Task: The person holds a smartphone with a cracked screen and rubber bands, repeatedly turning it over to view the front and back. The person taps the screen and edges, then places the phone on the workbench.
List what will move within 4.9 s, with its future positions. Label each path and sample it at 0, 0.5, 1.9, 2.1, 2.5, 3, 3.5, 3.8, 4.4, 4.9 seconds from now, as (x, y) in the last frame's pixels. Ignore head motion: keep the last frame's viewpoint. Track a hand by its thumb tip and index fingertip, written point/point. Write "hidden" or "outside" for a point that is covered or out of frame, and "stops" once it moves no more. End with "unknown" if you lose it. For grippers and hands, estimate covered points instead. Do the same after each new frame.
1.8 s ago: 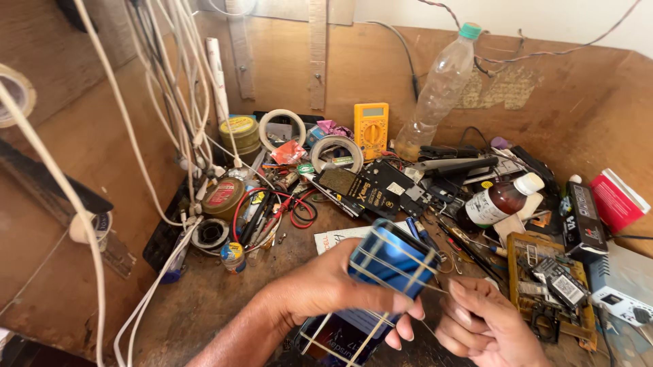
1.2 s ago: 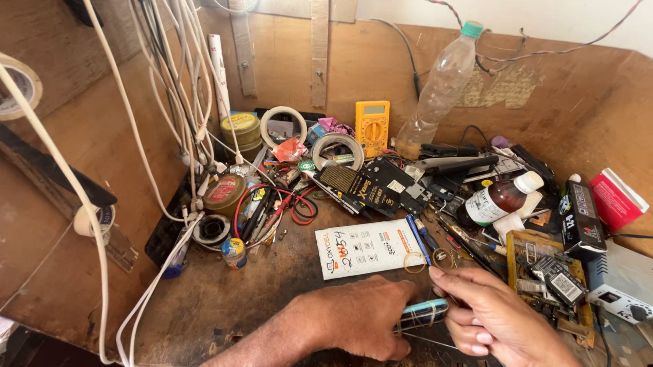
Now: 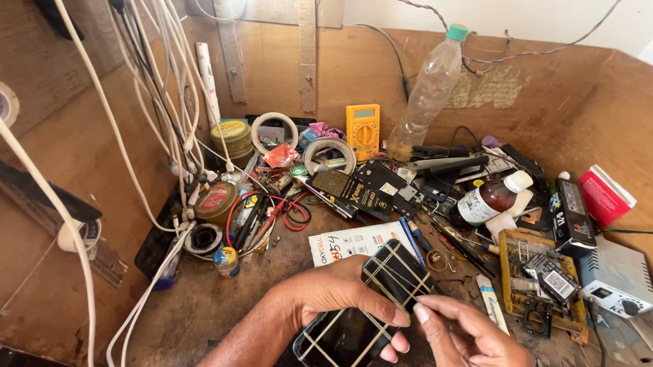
blue smartphone wrapped in rubber bands: (363, 309) (363, 296) (375, 301) (375, 298) (374, 291) (373, 281) (365, 259) (360, 249) (361, 243) (354, 238)
left hand: (402, 325)/(413, 310) (393, 290)/(406, 282) (400, 285)/(416, 284) (399, 281)/(413, 282) (395, 260)/(408, 271) (341, 206)/(406, 239) (311, 203)/(363, 210) (307, 198)/(357, 209) (299, 202)/(335, 197) (280, 201)/(321, 192)
right hand: (427, 307)/(427, 295) (439, 299)/(441, 284) (429, 290)/(436, 278) (429, 283)/(435, 273) (426, 271)/(428, 264) (444, 272)/(435, 261) (355, 310)/(395, 260) (363, 291)/(386, 249) (361, 273)/(383, 240) (400, 244)/(410, 228)

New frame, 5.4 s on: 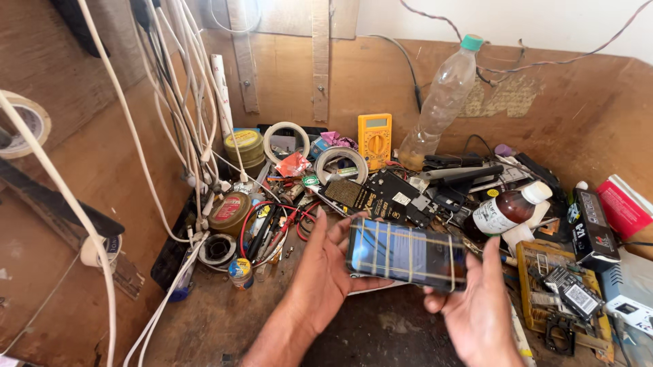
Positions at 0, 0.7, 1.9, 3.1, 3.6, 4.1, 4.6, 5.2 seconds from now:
blue smartphone wrapped in rubber bands: (407, 256) (399, 254) (361, 204) (354, 211) (347, 220) (336, 217) (339, 217) (334, 220)
left hand: (318, 211)/(367, 216) (354, 227)/(397, 245) (322, 193)/(358, 187) (311, 179)/(345, 182) (294, 184)/(319, 175) (285, 185)/(308, 176) (287, 187)/(311, 177) (283, 195)/(304, 185)
right hand: (498, 244)/(439, 251) (450, 173)/(413, 208) (401, 215)/(384, 214) (368, 244)/(382, 227) (356, 243)/(372, 230) (348, 244)/(367, 225) (350, 242)/(370, 226) (345, 244)/(365, 229)

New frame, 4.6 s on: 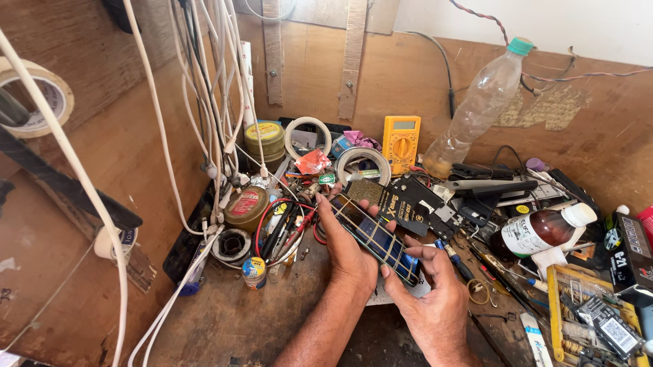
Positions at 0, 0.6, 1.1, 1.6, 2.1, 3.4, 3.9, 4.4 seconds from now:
blue smartphone wrapped in rubber bands: (374, 239) (368, 241) (372, 245) (374, 245) (382, 238) (397, 250) stops
left hand: (317, 198)/(342, 187) (310, 206)/(334, 196) (317, 208)/(339, 197) (322, 208)/(341, 196) (322, 188)/(364, 172) (353, 194)/(391, 183) (351, 194)/(389, 179) (349, 195)/(388, 179)
right hand: (387, 269)/(410, 252) (381, 272)/(406, 256) (385, 272)/(409, 263) (382, 272)/(410, 265) (439, 252)/(421, 247) (437, 264)/(426, 259) (459, 261)/(440, 255) (450, 277)/(438, 271)

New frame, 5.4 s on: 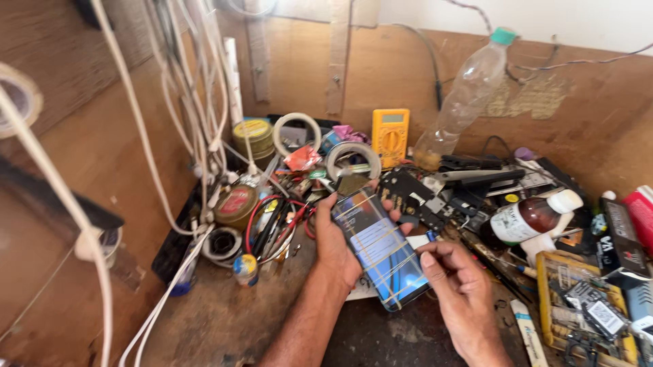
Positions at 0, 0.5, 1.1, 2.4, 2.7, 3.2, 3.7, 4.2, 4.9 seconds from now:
blue smartphone wrapped in rubber bands: (380, 249) (370, 241) (354, 241) (344, 242) (345, 243) (344, 242) (345, 234) (345, 235) (351, 236)
left hand: (333, 194)/(375, 183) (318, 198)/(351, 183) (296, 208)/(325, 190) (285, 213)/(313, 199) (283, 214)/(313, 205) (284, 213)/(308, 202) (284, 210)/(309, 187) (283, 211)/(307, 187) (287, 205)/(319, 177)
right hand: (426, 261)/(420, 252) (420, 266)/(428, 246) (371, 277)/(403, 250) (372, 278)/(393, 252) (374, 274)/(395, 256) (371, 275)/(397, 255) (365, 267)/(398, 248) (377, 271)/(403, 252) (369, 285)/(413, 238)

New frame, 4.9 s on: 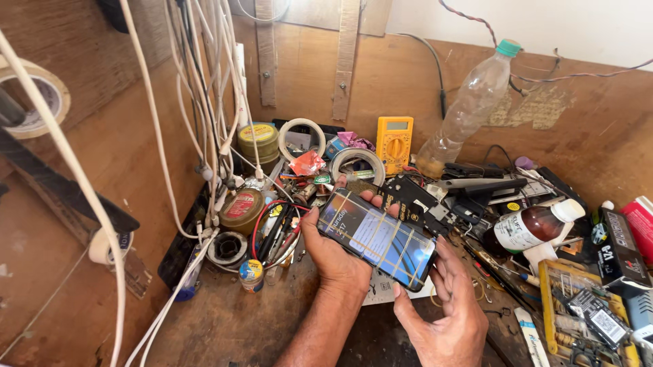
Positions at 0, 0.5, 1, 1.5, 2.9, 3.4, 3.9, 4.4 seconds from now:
blue smartphone wrapped in rubber bands: (377, 240) (382, 239) (382, 240) (384, 245) (409, 269) (393, 265) (398, 274) (410, 274)
left hand: (312, 208)/(344, 180) (318, 204)/(351, 177) (319, 204)/(349, 178) (320, 203)/(356, 175) (355, 208)/(398, 191) (342, 210)/(376, 202) (344, 218)/(380, 212) (360, 222)/(383, 211)
right hand: (396, 290)/(442, 243) (399, 286)/(448, 246) (398, 284)/(448, 249) (424, 282)/(448, 257) (470, 274)/(454, 273) (396, 317)/(433, 262) (411, 316)/(439, 273) (427, 315)/(447, 279)

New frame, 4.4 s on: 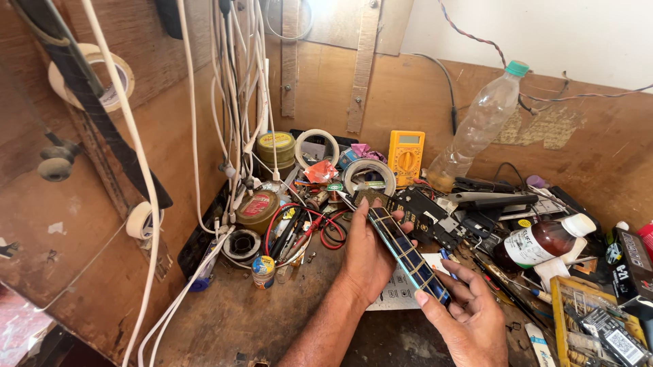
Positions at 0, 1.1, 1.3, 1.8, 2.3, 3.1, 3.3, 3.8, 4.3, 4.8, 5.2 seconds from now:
blue smartphone wrapped in rubber bands: (408, 257) (405, 257) (403, 257) (397, 258) (384, 259) (389, 258) (389, 259) (385, 257) stops
left hand: (361, 202)/(385, 198) (354, 203)/(377, 199) (352, 203)/(374, 201) (343, 207)/(368, 202) (335, 209)/(353, 202) (339, 210)/(359, 204) (338, 210)/(358, 204) (335, 208)/(354, 200) (327, 206)/(353, 194) (327, 205)/(362, 189) (325, 205)/(363, 189)
right hand: (424, 296)/(446, 265) (421, 293)/(432, 262) (419, 292)/(430, 264) (411, 293)/(421, 264) (396, 301)/(404, 277) (403, 295)/(406, 274) (400, 295)/(409, 272) (396, 298)/(413, 267) (396, 301)/(420, 264) (396, 299)/(425, 260) (376, 311)/(424, 256)

